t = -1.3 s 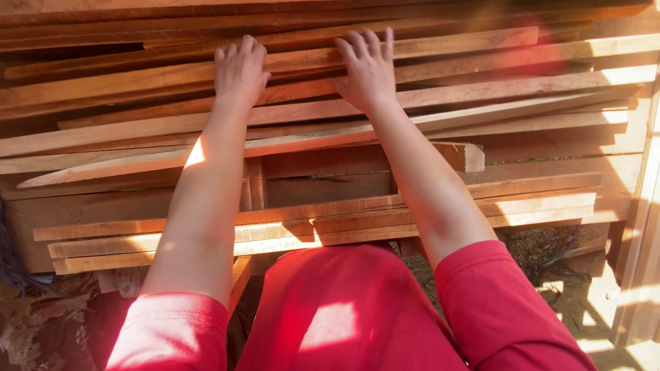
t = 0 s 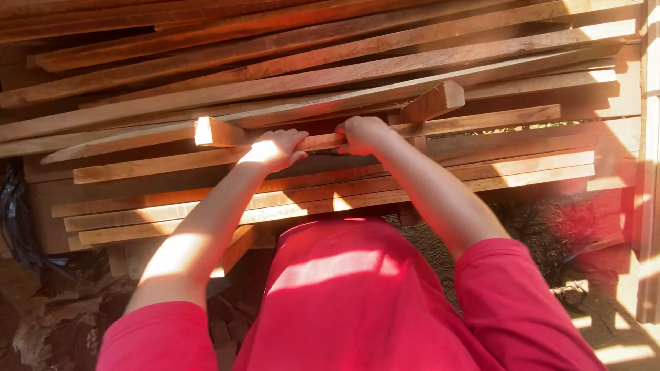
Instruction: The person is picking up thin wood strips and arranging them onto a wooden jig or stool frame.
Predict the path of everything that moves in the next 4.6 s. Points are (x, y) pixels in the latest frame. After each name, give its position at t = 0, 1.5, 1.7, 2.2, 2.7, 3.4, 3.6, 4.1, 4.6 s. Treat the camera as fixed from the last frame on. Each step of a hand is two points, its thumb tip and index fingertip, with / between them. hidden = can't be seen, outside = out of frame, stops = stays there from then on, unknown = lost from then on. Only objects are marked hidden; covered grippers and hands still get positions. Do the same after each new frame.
short brown wood strip: (318, 142) (330, 168) (329, 169) (335, 162) (331, 171) (325, 178) (323, 179) (325, 184) (325, 188)
left hand: (305, 155)/(306, 135) (316, 195)/(312, 195) (315, 195)/(312, 194) (314, 196)/(313, 194) (316, 196)/(315, 197) (319, 194)/(316, 179) (321, 194)/(315, 176) (322, 197)/(315, 181) (327, 205)/(308, 184)
right hand: (340, 151)/(344, 140) (335, 175)/(346, 165) (334, 177)/(347, 164) (332, 173)/(343, 157) (330, 181)/(341, 168) (330, 190)/(336, 172) (330, 193)/(334, 176) (331, 195)/(332, 180) (326, 196)/(338, 184)

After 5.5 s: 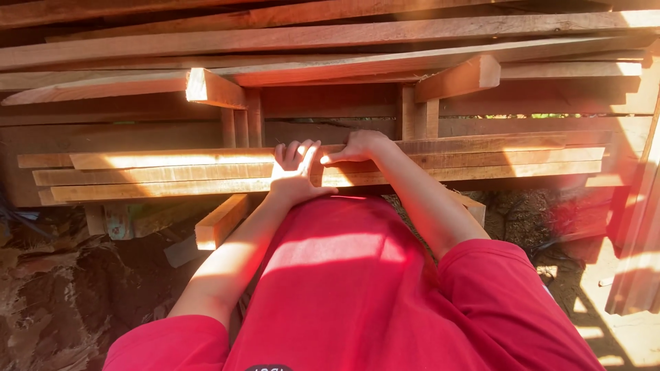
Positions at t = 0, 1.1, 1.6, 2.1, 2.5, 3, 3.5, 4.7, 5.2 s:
long brown wood strip: hidden hidden hidden outside outside outside outside (327, 98) (333, 113)
left hand: (336, 191)/(316, 142) (335, 177)/(314, 143) (330, 165)/(313, 143) (314, 88)/(307, 89) outside outside outside (294, 113)/(293, 92) (299, 124)/(301, 105)
right hand: (323, 163)/(350, 154) (324, 158)/(348, 150) (323, 157)/(349, 151) (343, 93)/(347, 92) outside outside outside (371, 109)/(378, 89) (353, 114)/(358, 103)

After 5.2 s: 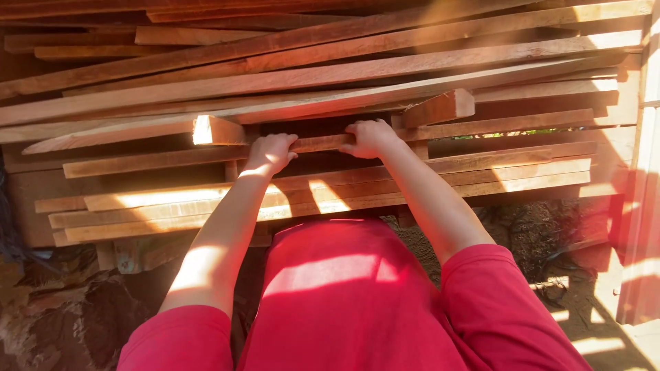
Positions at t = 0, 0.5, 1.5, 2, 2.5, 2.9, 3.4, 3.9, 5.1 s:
long brown wood strip: (328, 142) (331, 145) (323, 141) (330, 156) (332, 158) (332, 151) (328, 152) (330, 146) (331, 160)
left hand: (296, 156)/(297, 137) (324, 209)/(328, 171) (326, 210)/(331, 179) (327, 209)/(330, 178) (321, 166)/(309, 152) (316, 150)/(306, 149) (310, 152)/(305, 149) (320, 179)/(316, 166) (344, 210)/(327, 168)
right hand: (346, 146)/(351, 133) (324, 147)/(332, 139) (329, 155)/(337, 138) (326, 159)/(338, 148) (325, 163)/(343, 160) (319, 151)/(345, 152) (317, 153)/(344, 152) (323, 155)/(343, 145) (329, 162)/(345, 160)

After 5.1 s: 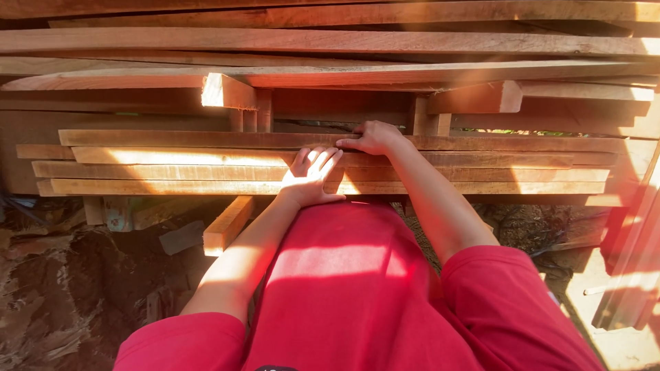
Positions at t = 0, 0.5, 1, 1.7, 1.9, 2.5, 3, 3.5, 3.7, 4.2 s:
long brown wood strip: (338, 141) (327, 125) (340, 139) stops
pale wood strip with pointed end: (325, 75) (325, 75) (325, 75) (325, 75) (325, 75) (325, 75) (329, 37) (334, 64) (325, 131) (320, 196)
left hand: (349, 196)/(336, 149) (341, 197)/(337, 151) (341, 195)/(334, 151) (338, 197)/(332, 147) (336, 200)/(330, 149) (326, 125)/(314, 97) (280, 44)/(278, 25) (320, 82)/(282, 75) (308, 148)/(289, 141) (284, 212)/(278, 194)
right hand: (336, 143)/(352, 142) (341, 132)/(355, 119) (342, 137)/(357, 133) (335, 144)/(356, 141) (332, 147)/(355, 144) (348, 96)/(356, 76) (366, 44)/(379, 34) (371, 82)/(384, 76) (361, 156)/(363, 137) (353, 217)/(359, 190)

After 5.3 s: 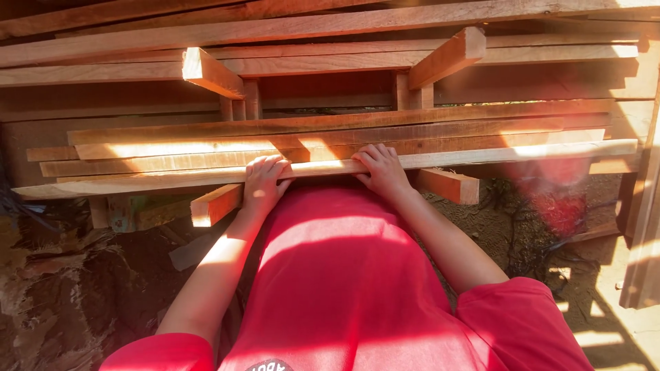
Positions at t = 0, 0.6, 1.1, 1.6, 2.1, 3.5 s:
left hand: (291, 180)/(288, 162) (295, 177)/(290, 160) (304, 179)/(299, 166) (310, 174)/(304, 156) (312, 173)/(305, 154) (313, 170)/(296, 163)
right hand: (356, 172)/(355, 156) (355, 171)/(357, 156) (353, 176)/(359, 161) (345, 171)/(349, 155) (334, 174)/(337, 141) (348, 168)/(365, 158)

